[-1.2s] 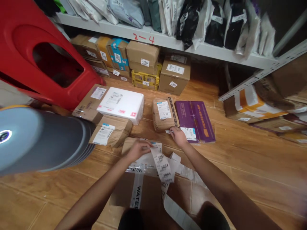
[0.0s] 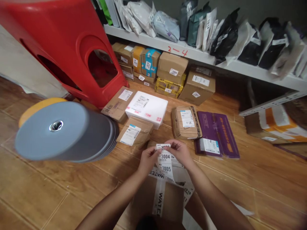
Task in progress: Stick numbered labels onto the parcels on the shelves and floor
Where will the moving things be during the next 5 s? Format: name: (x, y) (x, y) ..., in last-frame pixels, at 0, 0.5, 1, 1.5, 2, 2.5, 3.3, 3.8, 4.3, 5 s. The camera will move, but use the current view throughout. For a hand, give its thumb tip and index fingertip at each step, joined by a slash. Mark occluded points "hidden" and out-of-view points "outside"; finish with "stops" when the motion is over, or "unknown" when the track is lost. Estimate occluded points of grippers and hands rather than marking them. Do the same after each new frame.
strip of numbered labels: (165, 163) (168, 169) (158, 136) (162, 126) (161, 147) (154, 147) (150, 151) (149, 160) (149, 170) (151, 174)
white foam box: (147, 108) (147, 108) (146, 107) (164, 105) (164, 108) stops
flat brown cardboard box: (119, 103) (119, 103) (119, 103) (119, 103) (119, 103) (119, 103) (119, 103) (119, 103) (123, 103) (141, 103)
number label 3003: (164, 148) (165, 120) (162, 121) (160, 122) stops
number label 3004: (165, 157) (168, 159) (156, 117) (161, 109) (163, 131) (156, 133) (146, 137) (144, 138) (139, 128) (132, 116)
number label 3005: (166, 169) (169, 172) (157, 125) (161, 117) (162, 139) (154, 142) (147, 144) (146, 147) hidden hidden
number label 3006: (178, 189) (169, 182) (158, 133) (162, 124) (160, 149) (154, 151) (150, 152) (148, 155) hidden hidden
number label 3001: hidden hidden (159, 142) (164, 133) (159, 157) (155, 159) (154, 160) (150, 164) hidden hidden
left hand: (161, 150)/(161, 153) (159, 157)/(155, 161) (151, 121)/(153, 121) (154, 113)/(156, 113) (146, 124)/(146, 120) (146, 127)/(145, 121) (145, 137)/(145, 135) (140, 133)/(140, 135) (118, 107)/(111, 102) (133, 115)/(134, 114)
right hand: (164, 147)/(165, 145) (166, 119)/(165, 119) (158, 108)/(163, 99) (167, 117)/(173, 114) (163, 127)/(163, 127) (153, 135)/(154, 132) (148, 137)/(150, 142) (147, 146)/(150, 155) (148, 163)/(152, 168) (148, 162)/(151, 167)

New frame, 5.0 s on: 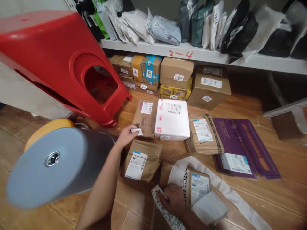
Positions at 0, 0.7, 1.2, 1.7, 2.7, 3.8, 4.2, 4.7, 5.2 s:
strip of numbered labels: (166, 210) (165, 208) (166, 208) (165, 207) (165, 207) outside outside outside outside
number label 3004: (137, 132) (146, 131) (146, 131) (144, 131) (141, 129) stops
left hand: (137, 132)/(138, 130) (148, 134)/(147, 132) (146, 134)/(145, 131) (139, 126)/(139, 124) (140, 125)/(137, 124) outside outside outside outside

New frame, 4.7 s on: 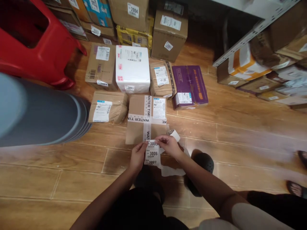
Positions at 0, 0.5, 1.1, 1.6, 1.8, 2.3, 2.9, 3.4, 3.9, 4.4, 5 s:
strip of numbered labels: (153, 154) (149, 169) (141, 160) (137, 160) (135, 155) (131, 150) (130, 151) (133, 165) (137, 162) (138, 162) (137, 150)
number label 3005: (153, 144) (149, 161) (144, 150) hidden hidden hidden hidden hidden hidden hidden hidden
number label 3006: (153, 153) (147, 172) (141, 158) (137, 155) (136, 149) (130, 143) (129, 141) (101, 131) (98, 124) hidden hidden
number label 3001: (152, 162) (145, 164) (139, 166) (137, 163) (138, 157) (132, 152) (130, 149) (127, 159) (131, 154) (133, 156) (130, 142)
second number label 3002: hidden hidden hidden hidden hidden hidden hidden (133, 163) (136, 160) (137, 162) (136, 148)
left hand: (148, 142)/(151, 143) (150, 157)/(147, 161) (145, 153)/(144, 155) (134, 156)/(133, 162) (131, 151)/(135, 149) (126, 141)/(128, 141) (125, 141)/(126, 141) (102, 130)/(101, 131) (102, 124)/(100, 124) (102, 125)/(99, 125) (102, 122)/(95, 122)
right hand: (155, 141)/(154, 141) (151, 159)/(151, 160) (149, 149)/(149, 149) (155, 146)/(158, 148) (149, 150)/(149, 149) (131, 143)/(133, 141) (129, 142)/(131, 143) (125, 155)/(128, 156) (130, 153)/(132, 153) (131, 155)/(134, 155) (128, 140)/(131, 141)

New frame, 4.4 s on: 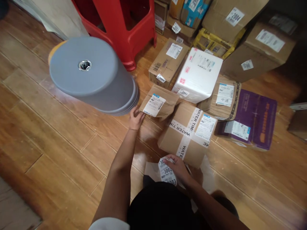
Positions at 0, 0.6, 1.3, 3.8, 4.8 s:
strip of numbered labels: (167, 172) (175, 161) hidden hidden hidden
number label 3001: (164, 162) (169, 149) hidden hidden hidden
second number label 3002: (166, 171) (174, 158) hidden hidden hidden
right hand: (164, 160)/(164, 161) (170, 146)/(169, 147) unknown

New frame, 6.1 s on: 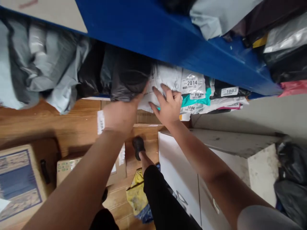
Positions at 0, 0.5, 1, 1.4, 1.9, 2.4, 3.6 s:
strip of numbered labels: (101, 123) (136, 114) (147, 118) (151, 122) (151, 139) (120, 109) (102, 139)
number label 3001: (101, 123) (137, 113) (150, 110) (153, 116) (160, 100) hidden hidden
second number label 3002: hidden hidden (145, 123) (154, 128) (155, 136) (122, 99) (117, 93)
black plastic mailer bag: (130, 75) (124, 70) (132, 77) (135, 83) (135, 83) (138, 79) (88, 102)
left hand: (140, 101)/(144, 87) (141, 100)/(139, 82) (151, 108)/(145, 91) (155, 120)/(152, 116) (151, 133)/(151, 138) (109, 93)/(119, 99) (102, 126)/(109, 128)
right hand: (152, 102)/(154, 89) (154, 106)/(155, 96) (151, 108)/(151, 107) (157, 113)/(155, 109) (164, 97)/(163, 89) (123, 83)/(123, 79) (115, 85)/(115, 77)

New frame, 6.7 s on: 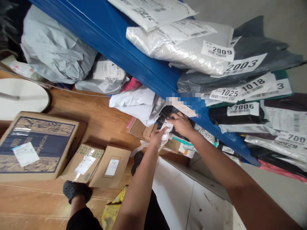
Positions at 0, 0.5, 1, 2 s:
strip of numbered labels: (166, 132) (160, 130) (161, 125) (149, 133)
left hand: (167, 128)/(164, 133) (162, 126)/(161, 123) unknown
right hand: (172, 122)/(167, 122) (166, 117)/(160, 116) (162, 115)/(163, 115) (151, 119)/(150, 116)

